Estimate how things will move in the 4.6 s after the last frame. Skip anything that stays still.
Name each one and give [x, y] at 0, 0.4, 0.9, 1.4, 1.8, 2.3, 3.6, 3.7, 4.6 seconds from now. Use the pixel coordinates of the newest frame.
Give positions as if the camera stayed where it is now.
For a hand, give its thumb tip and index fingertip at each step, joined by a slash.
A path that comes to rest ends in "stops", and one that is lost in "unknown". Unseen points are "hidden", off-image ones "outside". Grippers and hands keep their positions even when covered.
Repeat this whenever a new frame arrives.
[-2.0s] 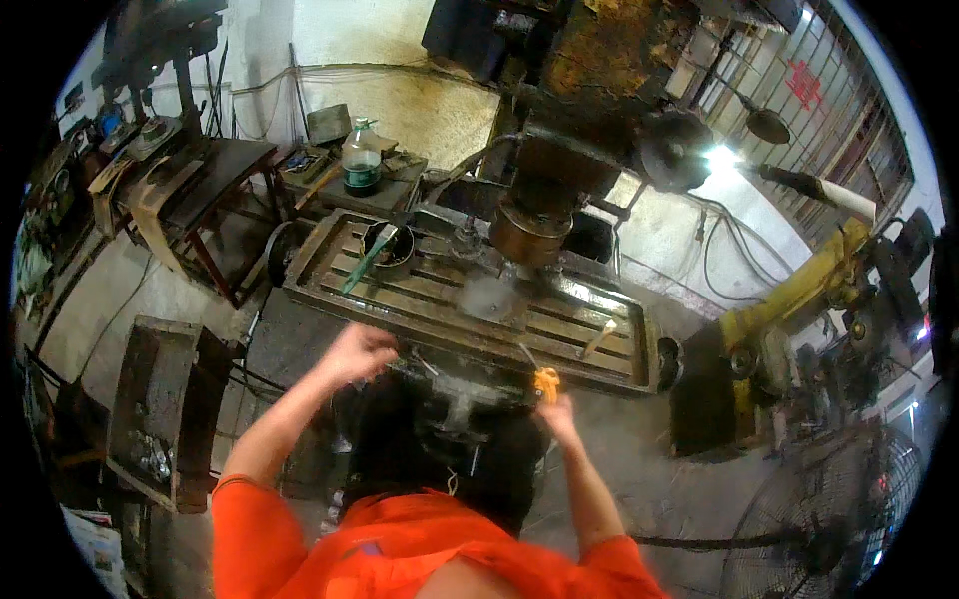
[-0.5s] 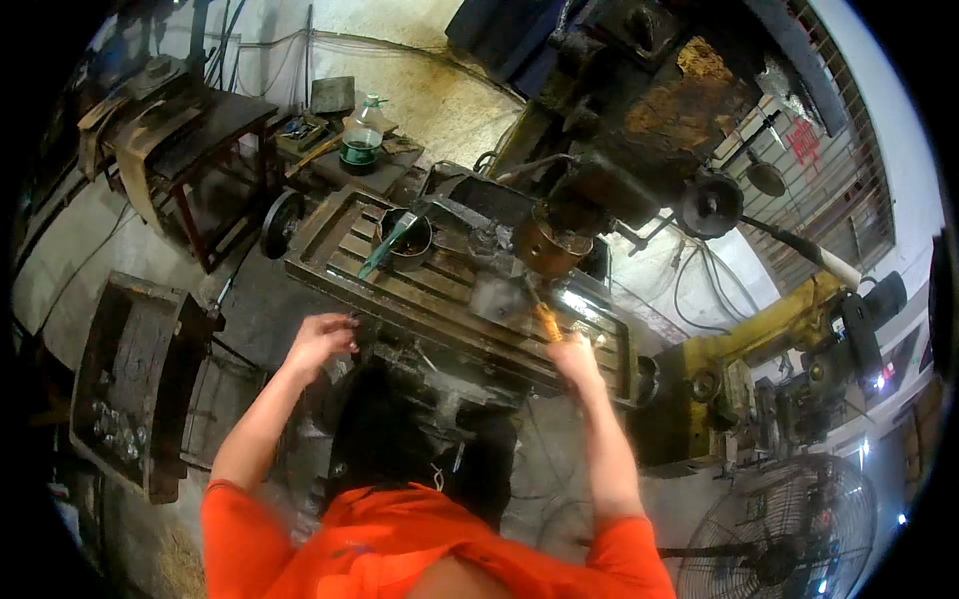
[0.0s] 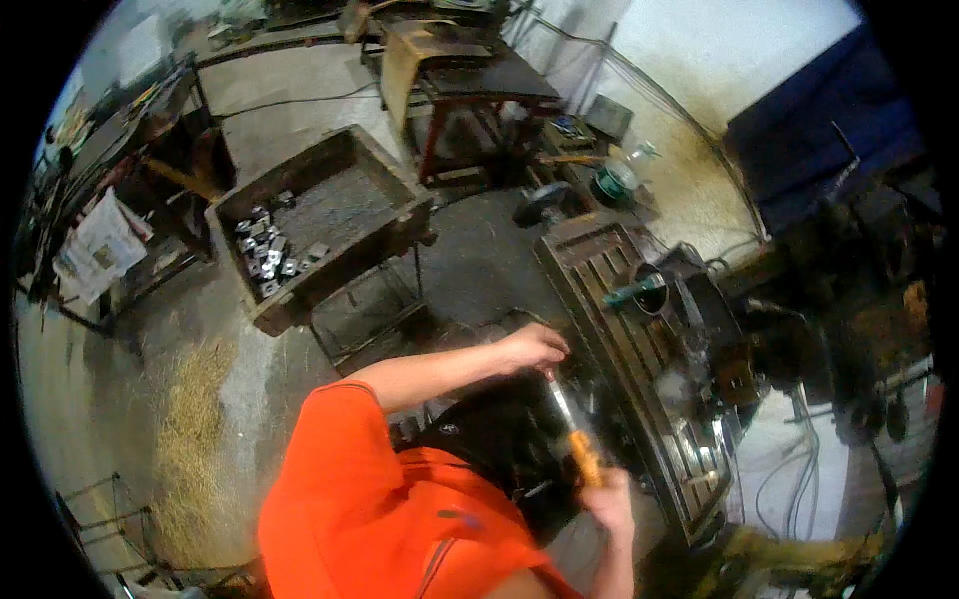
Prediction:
orange air blow gun: [583, 454] [592, 440] [575, 435] [570, 433] [555, 397] [596, 420] [686, 426] [696, 432] [655, 475]
small metal block: [551, 362] [308, 191] [267, 212] hidden hidden hidden hidden hidden hidden
small metal block: hidden hidden hidden [294, 198] [462, 209] [578, 318] [669, 375] [666, 375] [679, 378]
left hand: [559, 357]/[564, 352] [317, 201]/[317, 187] [295, 194]/[283, 196] [302, 194]/[291, 195] [457, 201]/[466, 204] [581, 306]/[577, 313] [662, 387]/[660, 367] [660, 385]/[659, 366] [671, 383]/[681, 374]
right hand: [587, 490]/[584, 489] [587, 479]/[579, 463] [571, 474]/[579, 469] [567, 467]/[569, 455] [558, 438]/[556, 412] [594, 456]/[599, 459] [681, 451]/[673, 461] [683, 457]/[675, 467] [645, 493]/[641, 481]

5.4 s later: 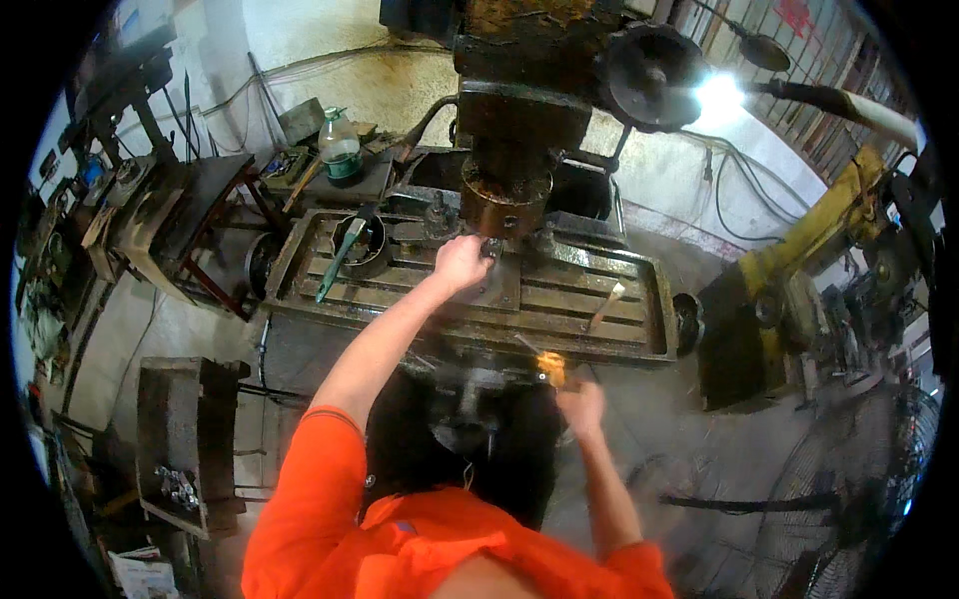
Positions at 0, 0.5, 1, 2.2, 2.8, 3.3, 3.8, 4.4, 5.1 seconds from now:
green-handled brush: [340, 259] [340, 259] [340, 259] [340, 259] [347, 240] [457, 255] [464, 257] [471, 284] [468, 281]
black feed lever with white handle: [842, 105] [842, 105] [852, 111] [797, 228] [796, 224] [796, 228] [782, 243] [762, 258] [745, 270]
left hand: [492, 262]/[476, 251] [495, 257]/[474, 249] [497, 256]/[488, 238] [495, 255]/[477, 246] [345, 275]/[340, 248] [446, 268]/[444, 256] [452, 268]/[455, 257] [456, 294]/[461, 287] [452, 299]/[453, 286]

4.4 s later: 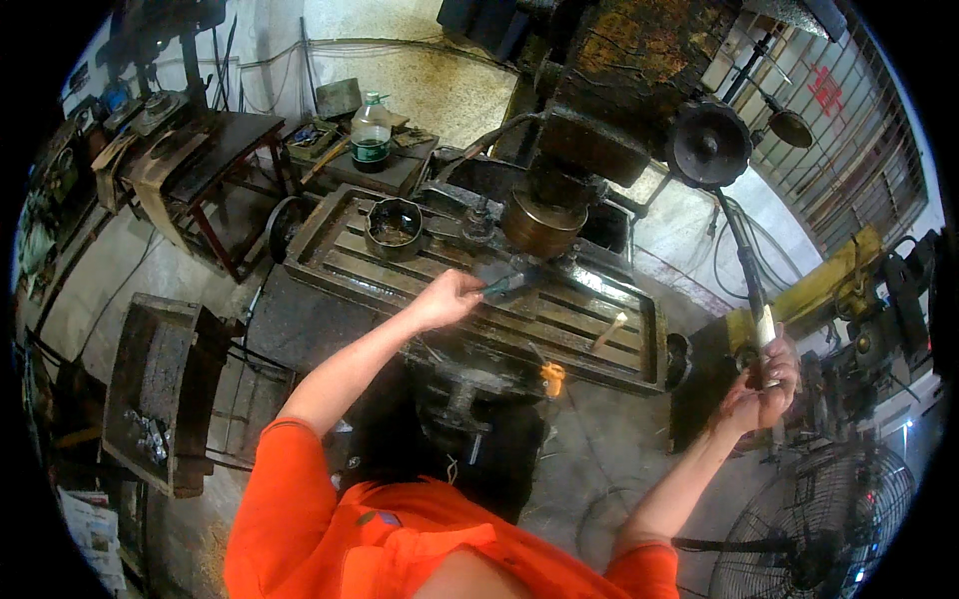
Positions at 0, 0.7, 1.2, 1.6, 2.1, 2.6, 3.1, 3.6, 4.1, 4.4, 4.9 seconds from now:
green-handled brush: [496, 288] [493, 284] [494, 285] [497, 284] [499, 282] [505, 276] [518, 266] [478, 266] [390, 219] [379, 235] [379, 235]
black feed lever with white handle: [760, 307] [743, 316] [751, 312] [767, 304] [786, 293] [805, 275] [845, 216] [850, 201] stops
left hand: [480, 295]/[484, 289] [476, 298]/[477, 287] [477, 299]/[477, 284] [479, 298]/[481, 283] [479, 296]/[481, 280] [490, 293]/[494, 278] [505, 281]/[510, 267] [455, 286]/[462, 270] [388, 243]/[383, 220] [483, 277]/[464, 263] [522, 265]/[501, 263]
right hand: [779, 389]/[769, 378] [752, 401]/[742, 389] [764, 392]/[756, 384] [784, 396]/[776, 369] [810, 390]/[817, 338] [837, 343]/[832, 345] [903, 247]/[896, 253] [904, 216]/[897, 217] [884, 265]/[894, 231] [662, 405]/[662, 386] [591, 451]/[584, 430]

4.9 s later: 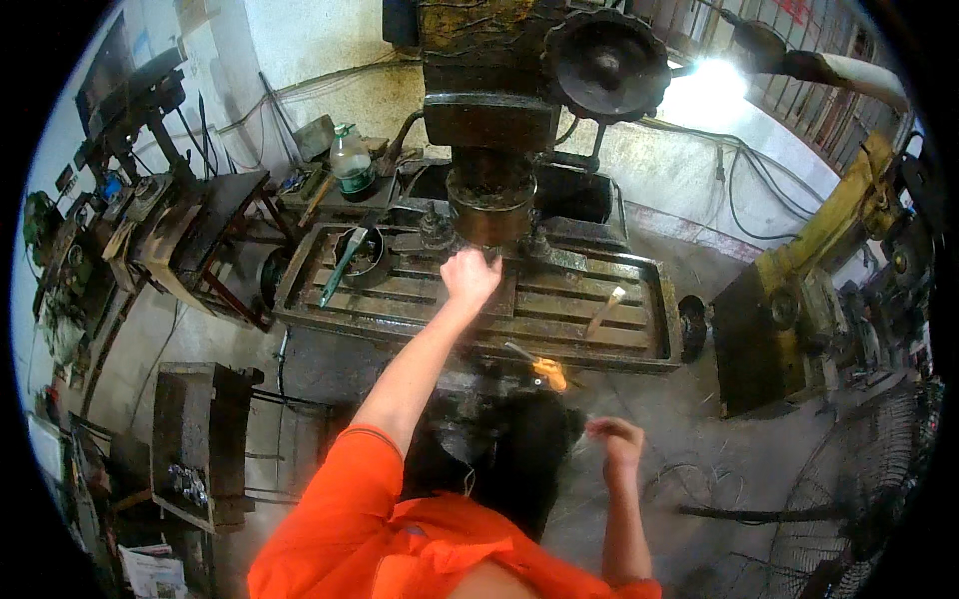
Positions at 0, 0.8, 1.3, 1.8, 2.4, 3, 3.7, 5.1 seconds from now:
orange air blow gun: [550, 373] [542, 384] [426, 383] [537, 297] [563, 332] [554, 374] stops
black feed lever with white handle: [821, 67] [821, 67] [821, 67] [821, 67] [821, 67] [821, 67] [821, 64] [806, 171]
small metal block: [493, 258] [438, 293] [358, 354] [396, 330] [483, 269] [489, 263] stops
left hand: [499, 260]/[477, 263] [436, 309]/[428, 286] [356, 370]/[348, 345] [391, 344]/[389, 318] [465, 287]/[481, 279] [492, 276]/[475, 273] [496, 264]/[479, 255] [496, 266]/[478, 255]
right hand: [606, 445]/[594, 423] [549, 419]/[537, 399] [457, 409]/[469, 396] [552, 324]/[566, 321] [571, 366]/[575, 366] [574, 400]/[576, 389] unknown

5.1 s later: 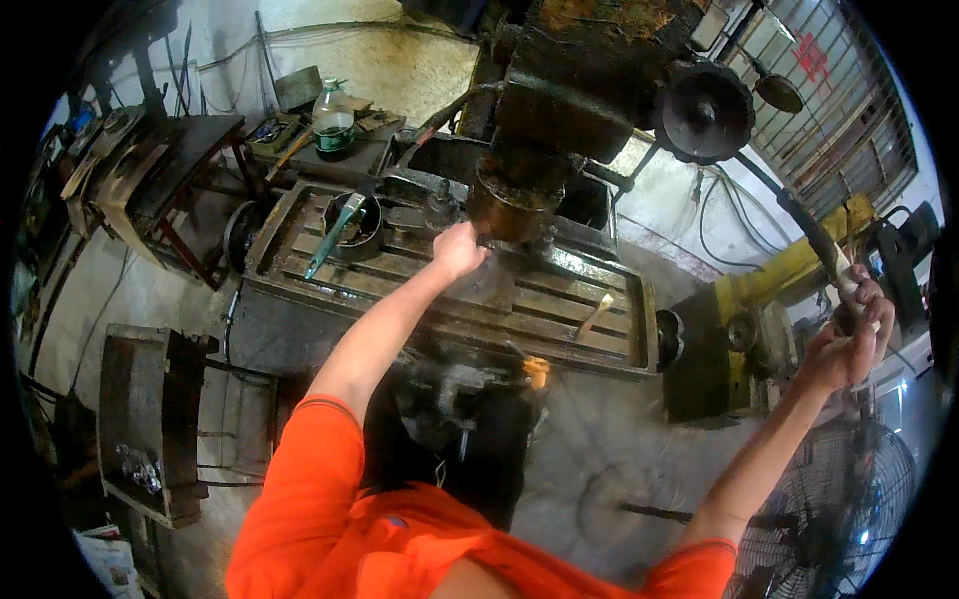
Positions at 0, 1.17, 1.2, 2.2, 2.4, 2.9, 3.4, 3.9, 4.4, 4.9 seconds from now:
black feed lever with white handle: [829, 252] [798, 286] [801, 285] [768, 298] [762, 302] [745, 305] [751, 303] [784, 299] [813, 269] [841, 236]
small metal block: [487, 249] [489, 249] [489, 249] [433, 276] [430, 276] [395, 277] [233, 302] [134, 441] [133, 448] hidden
left hand: [489, 254]/[471, 240] [492, 257]/[473, 242] [489, 255]/[472, 239] [436, 286]/[440, 264] [435, 289]/[439, 267] [405, 289]/[407, 269] [235, 310]/[234, 292] [138, 441]/[129, 436] [144, 455]/[135, 448] [154, 450]/[150, 444]
right hand: [861, 328]/[864, 314] [818, 363]/[824, 356] [818, 363]/[824, 357] [777, 382]/[773, 373] [772, 379]/[766, 380] [746, 386]/[743, 381] [756, 380]/[752, 378] [790, 341]/[795, 328] [788, 266]/[793, 251] [865, 257]/[866, 240]

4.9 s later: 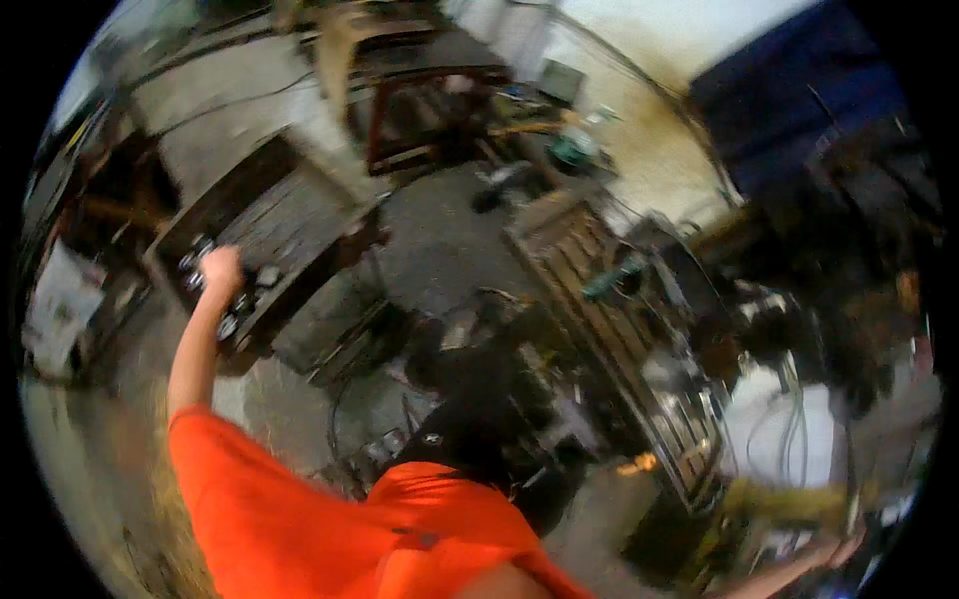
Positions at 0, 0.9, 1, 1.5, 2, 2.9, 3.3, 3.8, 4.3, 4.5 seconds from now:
orange air blow gun: [640, 464] [640, 464] [633, 460] [666, 510] [603, 475] [686, 428] [653, 480] [680, 461] [624, 458] [633, 461]
black feed lever with white handle: [854, 494] [883, 472] stops
small metal block: hidden hidden hidden [319, 205] [540, 359] [563, 367] [631, 377] [655, 358] [666, 357] [668, 354]
left hand: [233, 268]/[232, 259] [234, 269]/[227, 255] [241, 260]/[231, 242] [312, 182]/[321, 184] [542, 343]/[550, 348] [556, 379]/[574, 361] [625, 388]/[639, 366] [645, 364]/[659, 349] [656, 365]/[665, 355] [662, 361]/[665, 348]
right hand: [856, 516]/[863, 507] [635, 486]/[637, 477] [612, 473]/[617, 465] [622, 516]/[621, 488] [578, 501]/[589, 484] [663, 447]/[663, 450] [634, 503]/[635, 507] [655, 479]/[651, 470] [614, 474]/[621, 463] [656, 499]/[667, 483]

